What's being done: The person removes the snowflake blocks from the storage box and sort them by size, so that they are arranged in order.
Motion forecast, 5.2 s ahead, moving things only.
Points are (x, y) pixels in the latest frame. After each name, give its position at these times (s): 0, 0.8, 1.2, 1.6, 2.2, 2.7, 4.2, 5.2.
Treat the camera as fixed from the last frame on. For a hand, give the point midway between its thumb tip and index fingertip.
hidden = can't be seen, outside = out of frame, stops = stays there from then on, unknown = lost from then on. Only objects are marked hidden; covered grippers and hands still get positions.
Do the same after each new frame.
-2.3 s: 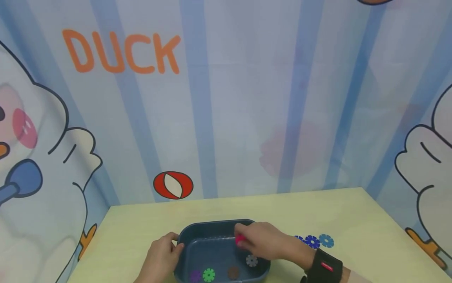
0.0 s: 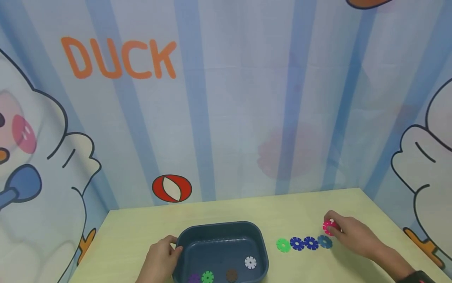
pink snowflake block: (330, 228) (339, 238) (338, 239) stops
right hand: (317, 220) (325, 227) (325, 229) (324, 226) (299, 228) (283, 229) (235, 248) (219, 259)

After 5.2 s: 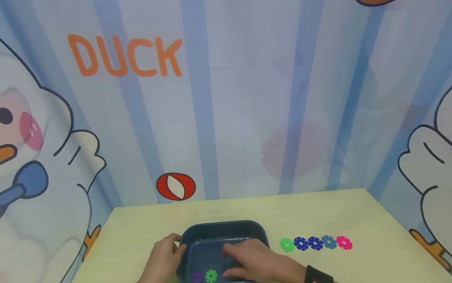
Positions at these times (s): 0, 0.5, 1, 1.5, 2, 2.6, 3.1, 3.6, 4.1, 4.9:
small green snowflake block: (211, 276) (211, 276) (211, 276) (212, 276) (215, 271) (244, 246) (266, 240) (288, 235) (305, 231) (328, 228)
right hand: (223, 257) (215, 261) (210, 266) (211, 268) (212, 264) (239, 240) (259, 235) (280, 229) (295, 224) (315, 222)

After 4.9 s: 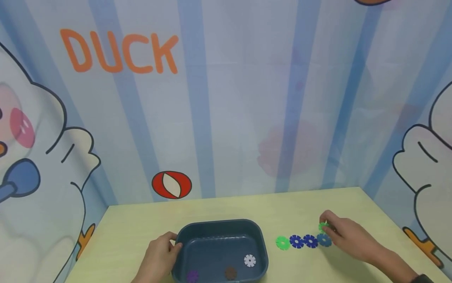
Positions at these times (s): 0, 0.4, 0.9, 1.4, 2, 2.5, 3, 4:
small green snowflake block: (323, 226) (336, 227) (352, 231) (354, 237) (352, 240) stops
right hand: (311, 220) (323, 220) (338, 222) (340, 227) (338, 227) (314, 224) (282, 229) (251, 243)

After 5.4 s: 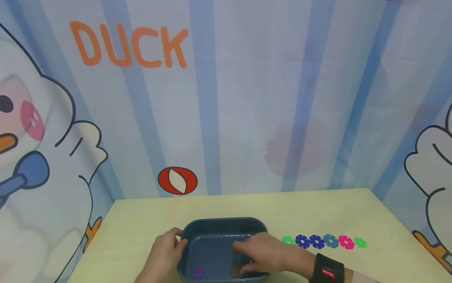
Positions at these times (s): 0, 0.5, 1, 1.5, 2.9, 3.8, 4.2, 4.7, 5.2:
brown snowflake block: (235, 270) (235, 270) (236, 268) (234, 258) (301, 233) (324, 229) (334, 227) (347, 228) (359, 230)
right hand: (236, 256) (235, 261) (233, 261) (230, 255) (290, 230) (312, 222) (320, 222) (332, 221) (343, 224)

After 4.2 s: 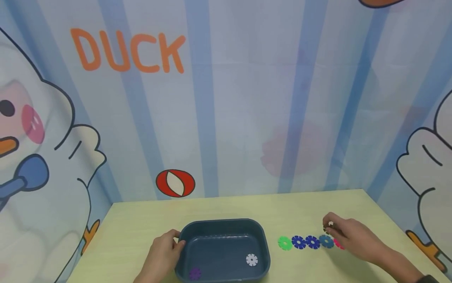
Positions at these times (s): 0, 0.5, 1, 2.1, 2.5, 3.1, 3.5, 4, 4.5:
brown snowflake block: (328, 227) (342, 228) (353, 230) (372, 236) (368, 237) (365, 240) stops
right hand: (315, 222) (327, 222) (338, 224) (355, 228) (352, 228) (350, 232) (347, 224) (318, 218) (292, 218)

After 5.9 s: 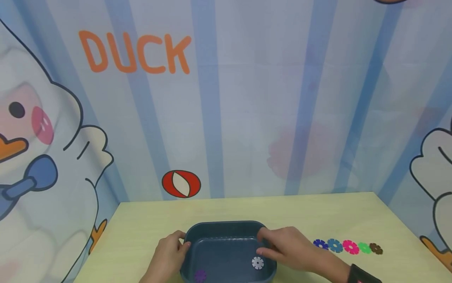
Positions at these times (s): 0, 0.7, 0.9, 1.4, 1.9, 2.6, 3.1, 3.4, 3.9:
purple snowflake block: (201, 276) (201, 276) (201, 276) (201, 276) (201, 276) (201, 276) (201, 276) (199, 276) (204, 266)
right hand: (254, 240) (235, 248) (230, 250) (219, 256) (210, 262) (203, 267) (199, 269) (201, 267) (204, 261)

